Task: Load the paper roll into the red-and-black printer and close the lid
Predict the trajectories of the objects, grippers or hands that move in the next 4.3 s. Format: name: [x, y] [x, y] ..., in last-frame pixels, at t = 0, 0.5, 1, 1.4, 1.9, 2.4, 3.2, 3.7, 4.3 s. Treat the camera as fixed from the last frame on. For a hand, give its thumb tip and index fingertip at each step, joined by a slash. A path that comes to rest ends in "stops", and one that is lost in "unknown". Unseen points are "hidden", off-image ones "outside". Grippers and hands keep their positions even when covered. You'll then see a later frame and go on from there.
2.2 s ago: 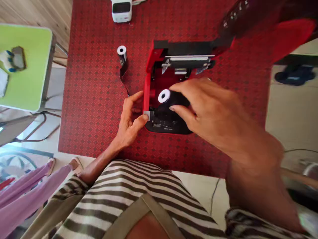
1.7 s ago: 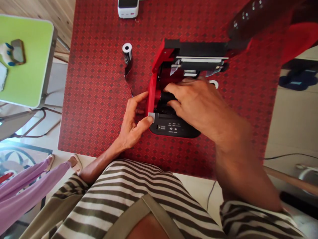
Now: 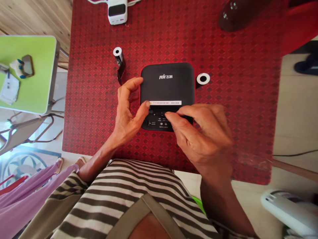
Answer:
red-and-black printer with hinged lid: [167, 95] [166, 95] [167, 97] [167, 97] [168, 98] [168, 86] [169, 81] stops
black paper roll with white end: hidden hidden hidden hidden hidden [162, 100] [159, 95] [159, 92] [259, 103]
left hand: [151, 104]/[143, 81] [148, 103]/[142, 80] [140, 109]/[141, 89] [144, 115]/[141, 91] [145, 113]/[141, 92] [144, 116]/[141, 91] [144, 120]/[141, 92] [145, 118]/[140, 93] [142, 120]/[140, 92]
right hand: [175, 122]/[159, 117] [179, 121]/[172, 101] [188, 129]/[197, 101] [183, 136]/[196, 112] [180, 134]/[193, 115] [191, 130]/[198, 111] [161, 93]/[155, 98] [156, 91]/[154, 93] [239, 110]/[261, 88]

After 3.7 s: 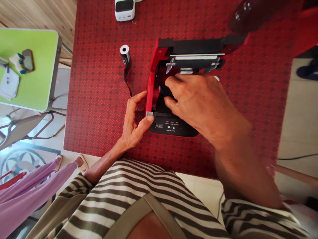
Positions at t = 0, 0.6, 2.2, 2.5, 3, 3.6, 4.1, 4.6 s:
black paper roll with white end: [165, 93] [274, 109] [203, 137] stops
black paper roll with white end: [216, 78] [216, 78] [304, 134] [173, 98] [169, 96] [168, 97] [167, 98] [170, 101]
left hand: [151, 120]/[146, 93] [148, 121]/[146, 92] [150, 120]/[146, 93] [152, 119]/[147, 93] [152, 120]/[147, 93] [152, 119]/[148, 93] [152, 119]/[148, 93] [158, 73]/[164, 46]
right hand: [162, 92]/[160, 93] [252, 116]/[277, 94] [235, 140]/[219, 113] [176, 104]/[162, 98] [165, 92]/[162, 96] [176, 95]/[163, 97] [173, 104]/[159, 114] [185, 117]/[165, 118]

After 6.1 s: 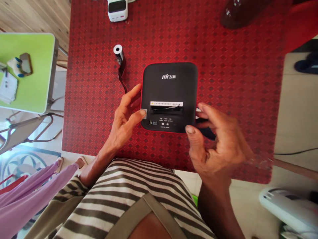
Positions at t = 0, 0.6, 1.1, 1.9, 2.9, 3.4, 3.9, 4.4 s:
red-and-black printer with hinged lid: [169, 97] [169, 96] [170, 85] [171, 81] stops
black paper roll with white end: [201, 116] [201, 116] [201, 116] [201, 116] [201, 116] [201, 116] [199, 115] [187, 108]
black paper roll with white end: hidden hidden [164, 95] [159, 93] [285, 52] [214, 77] [202, 64] [202, 64]
right hand: [184, 127]/[199, 100] [183, 131]/[203, 112] [182, 129]/[200, 114] [160, 97]/[158, 99] [245, 66]/[255, 47] [201, 80]/[205, 74] [186, 119]/[186, 106] unknown

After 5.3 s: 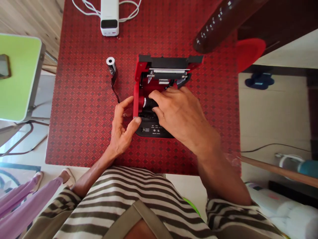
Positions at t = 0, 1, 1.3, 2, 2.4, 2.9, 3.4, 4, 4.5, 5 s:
red-and-black printer with hinged lid: [159, 90] [159, 90] [159, 90] [159, 103] [159, 105] [158, 105] [158, 105] [158, 97] [158, 94] [158, 94]
left hand: [139, 119]/[134, 98] [138, 120]/[133, 98] [136, 95]/[136, 54] [142, 115]/[142, 105] [140, 115]/[132, 90] [137, 112]/[135, 95] [139, 119]/[134, 98] [139, 118]/[134, 99] [137, 120]/[133, 99] [139, 120]/[135, 101]
right hand: [160, 102]/[148, 103] [159, 114]/[148, 118] [162, 114]/[150, 122] [163, 127]/[148, 122] [168, 127]/[166, 103] [165, 133]/[173, 110] [166, 141]/[176, 122] [166, 139]/[171, 123] [166, 99]/[156, 103] [153, 105]/[152, 108]

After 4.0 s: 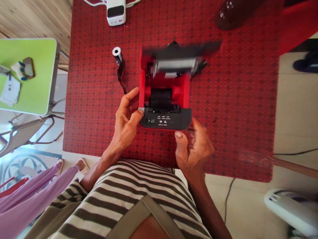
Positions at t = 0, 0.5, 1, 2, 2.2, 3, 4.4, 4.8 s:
black paper roll with white end: [161, 97] [160, 90] [160, 91] [161, 90] [166, 93] [232, 83] [196, 117] [196, 117]
black paper roll with white end: [199, 67] hidden hidden hidden hidden hidden [198, 73] [248, 54]
right hand: [175, 133]/[182, 116] [176, 87]/[164, 93] [162, 97]/[160, 100] [157, 96]/[160, 95] [164, 99]/[162, 97] [200, 87]/[220, 82] [187, 62]/[196, 77] [230, 57]/[245, 56]

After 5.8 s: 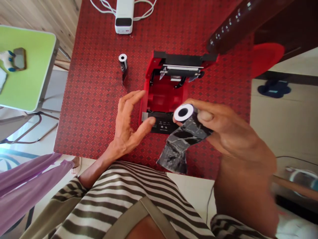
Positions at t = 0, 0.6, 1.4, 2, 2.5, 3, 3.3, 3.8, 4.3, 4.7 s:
red-and-black printer with hinged lid: [166, 92] [166, 92] [166, 92] [166, 92] [166, 92] [170, 99] [168, 101] stops
black paper roll with white end: [187, 116] [171, 123] [163, 101] [162, 102] [163, 103] hidden hidden hidden hidden hidden
left hand: [157, 129]/[150, 93] [175, 143]/[169, 119] [143, 113]/[146, 103] [142, 113]/[146, 104] [155, 84]/[156, 50] [155, 109]/[162, 101] [151, 120]/[158, 110] [153, 129]/[155, 110] [146, 122]/[141, 100] [142, 117]/[142, 100]
right hand: [188, 109]/[180, 125] [167, 134]/[169, 124] [160, 101]/[158, 103] [168, 99]/[155, 99] [172, 111]/[160, 116] [174, 122]/[158, 119] [175, 123]/[167, 112] [170, 129]/[175, 108] [167, 136]/[195, 114] [166, 134]/[197, 116]

